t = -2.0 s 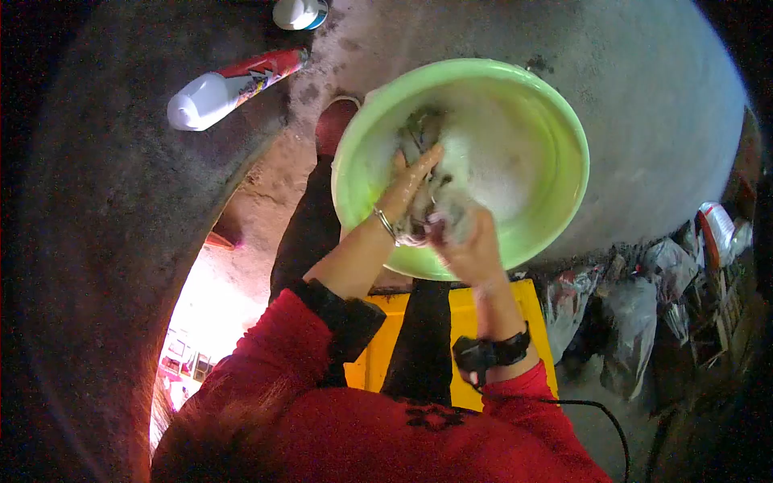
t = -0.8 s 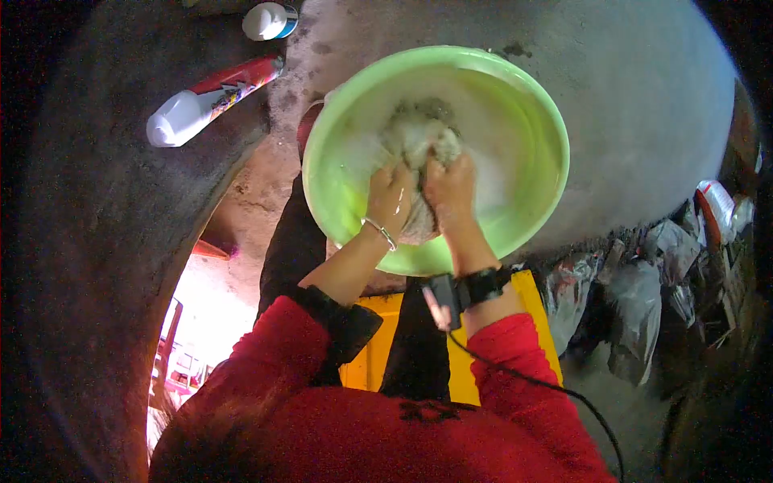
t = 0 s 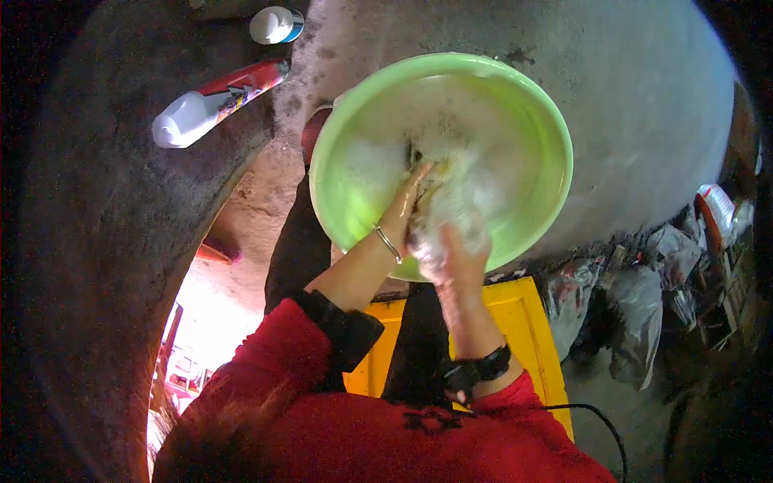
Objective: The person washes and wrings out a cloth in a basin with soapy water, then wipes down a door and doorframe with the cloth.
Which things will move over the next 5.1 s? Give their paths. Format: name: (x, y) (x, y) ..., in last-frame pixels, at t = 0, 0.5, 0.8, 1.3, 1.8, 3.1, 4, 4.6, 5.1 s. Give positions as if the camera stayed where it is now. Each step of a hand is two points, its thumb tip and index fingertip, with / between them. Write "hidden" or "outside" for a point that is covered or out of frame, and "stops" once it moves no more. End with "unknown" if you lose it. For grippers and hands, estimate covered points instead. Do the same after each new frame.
beige-pink cloth: (442, 211) (435, 177) (424, 216) (434, 143) (428, 168) outside outside outside hidden
left hand: (427, 170)/(441, 175) (420, 168)/(419, 157) (420, 171)/(426, 173) (379, 155)/(374, 149) (390, 170)/(383, 150) (509, 442)/(521, 446) outside unknown
right hand: (443, 211)/(456, 189) (468, 179)/(465, 168) (397, 242)/(404, 218) (495, 141)/(497, 141) (445, 178)/(441, 169) outside unknown

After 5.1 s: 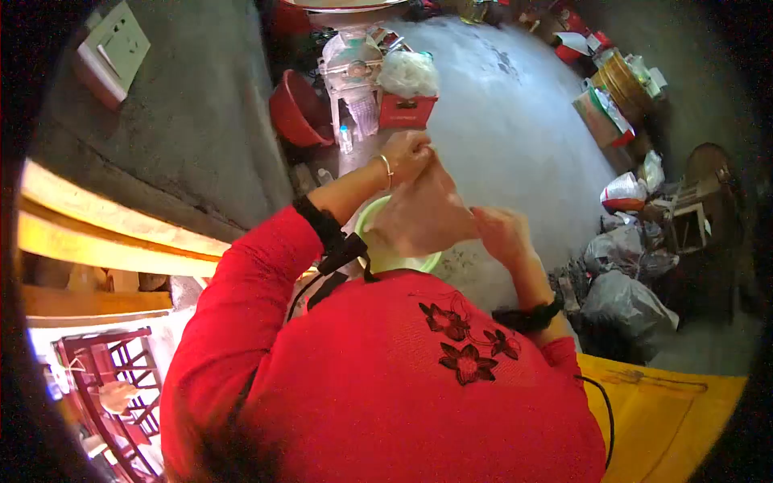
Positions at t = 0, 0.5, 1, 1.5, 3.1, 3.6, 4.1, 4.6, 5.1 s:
beige-pink cloth: (423, 215) (451, 207) (441, 206) (455, 170) hidden (529, 191) (520, 159) (521, 140) (488, 151)
left hand: (427, 149)/(425, 148) (471, 165)/(469, 164) (459, 195)/(463, 162) (444, 187)/(448, 179) unknown
right hand: (474, 225)/(475, 217) (462, 172)/(472, 145) (461, 167)/(456, 151) (508, 131)/(513, 120) unknown

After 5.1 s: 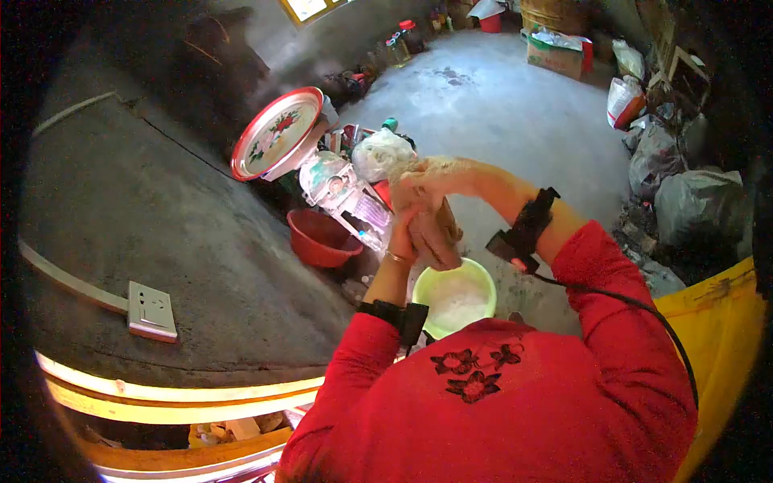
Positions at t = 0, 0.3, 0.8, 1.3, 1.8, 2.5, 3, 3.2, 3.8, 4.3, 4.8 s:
beige-pink cloth: (430, 217) (433, 228) (439, 251) (441, 261) (442, 274) (433, 261) (438, 263) (440, 264) (443, 283) (444, 283) (411, 233)
left hand: (411, 205)/(422, 194) (418, 218)/(431, 211) (415, 228)/(436, 225) (432, 242)/(452, 247) (447, 256)/(447, 255) (424, 235)/(438, 232) (426, 225)/(445, 226) (431, 236)/(447, 234) (460, 268)/(457, 262) (455, 260)/(446, 253) (393, 207)/(405, 206)
right hand: (416, 206)/(410, 192) (423, 188)/(434, 179) (433, 212)/(420, 190) (422, 222)/(426, 225) (422, 238)/(429, 237) (430, 226)/(415, 201) (428, 217)/(421, 221) (429, 213)/(426, 217) (423, 238)/(428, 237) (424, 238)/(429, 234) (478, 197)/(458, 204)

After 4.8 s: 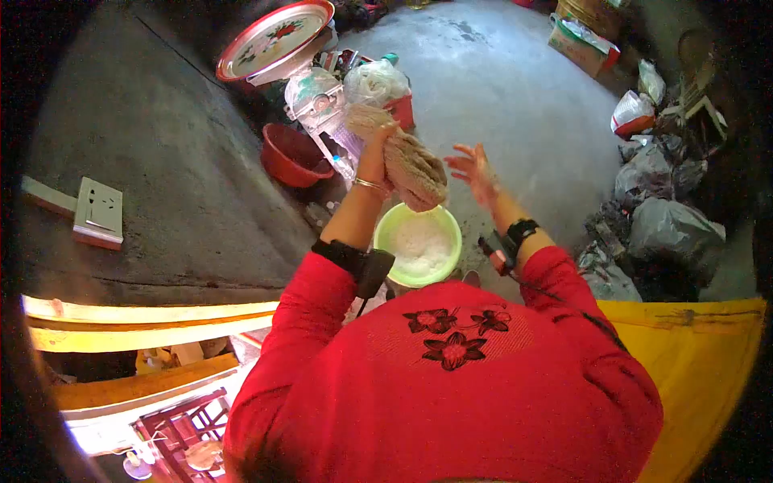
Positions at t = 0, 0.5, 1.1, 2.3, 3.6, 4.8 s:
beige-pink cloth: (402, 157) (408, 145) (405, 139) (438, 195) (431, 232) (389, 184)
left hand: (390, 124)/(402, 128) (375, 114)/(392, 115) (413, 122)/(404, 118) (437, 221)/(454, 180) (441, 248)/(450, 243) (398, 195)/(397, 181)
right hand: (477, 141)/(453, 143) (454, 148)/(420, 143) (463, 143)/(431, 137) (421, 154)/(403, 160) (384, 200)/(390, 204) (407, 217)/(398, 179)

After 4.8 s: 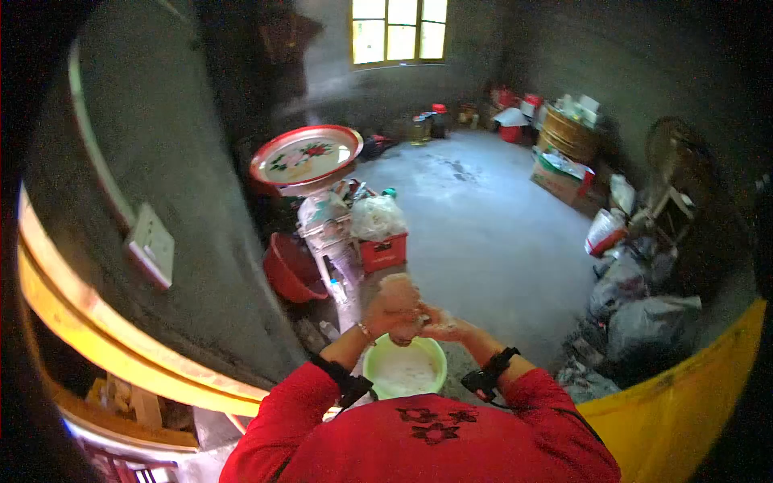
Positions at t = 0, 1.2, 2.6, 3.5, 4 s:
beige-pink cloth: (401, 308) (447, 323) (416, 371) (346, 375) (386, 394)
left hand: (409, 317)/(409, 306) (438, 304)/(433, 297) (375, 368)/(378, 369) (350, 368)/(350, 360) (355, 408)/(354, 396)
right hand: (413, 336)/(406, 305) (472, 327)/(467, 320) (399, 341)/(405, 340) (349, 349)/(352, 341) (404, 351)/(395, 346)

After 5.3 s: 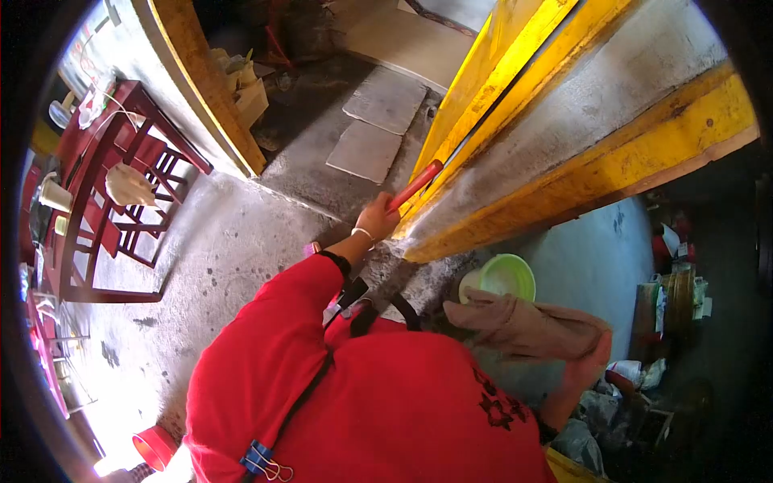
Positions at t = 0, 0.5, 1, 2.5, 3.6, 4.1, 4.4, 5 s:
beige-pink cloth: (525, 326) (494, 347) (420, 373) (207, 239) (179, 199) (250, 172) (318, 193) (396, 152)
broom with red handle and purple bristles: (380, 214) (254, 251) (177, 281) (132, 254) hidden hidden hidden hidden
left hand: (397, 211)/(391, 199) (240, 211)/(238, 205) (139, 239)/(141, 249) (97, 230)/(101, 233) (186, 204)/(194, 183) (238, 111)/(253, 126) (349, 101)/(359, 124) (380, 94)/(386, 108)
right hand: (605, 336)/(595, 327) (562, 355)/(565, 343) (515, 381)/(514, 355) (229, 213)/(232, 209) (162, 164)/(178, 145) (341, 171)/(377, 145) (336, 209)/(360, 175) (468, 130)/(449, 115)

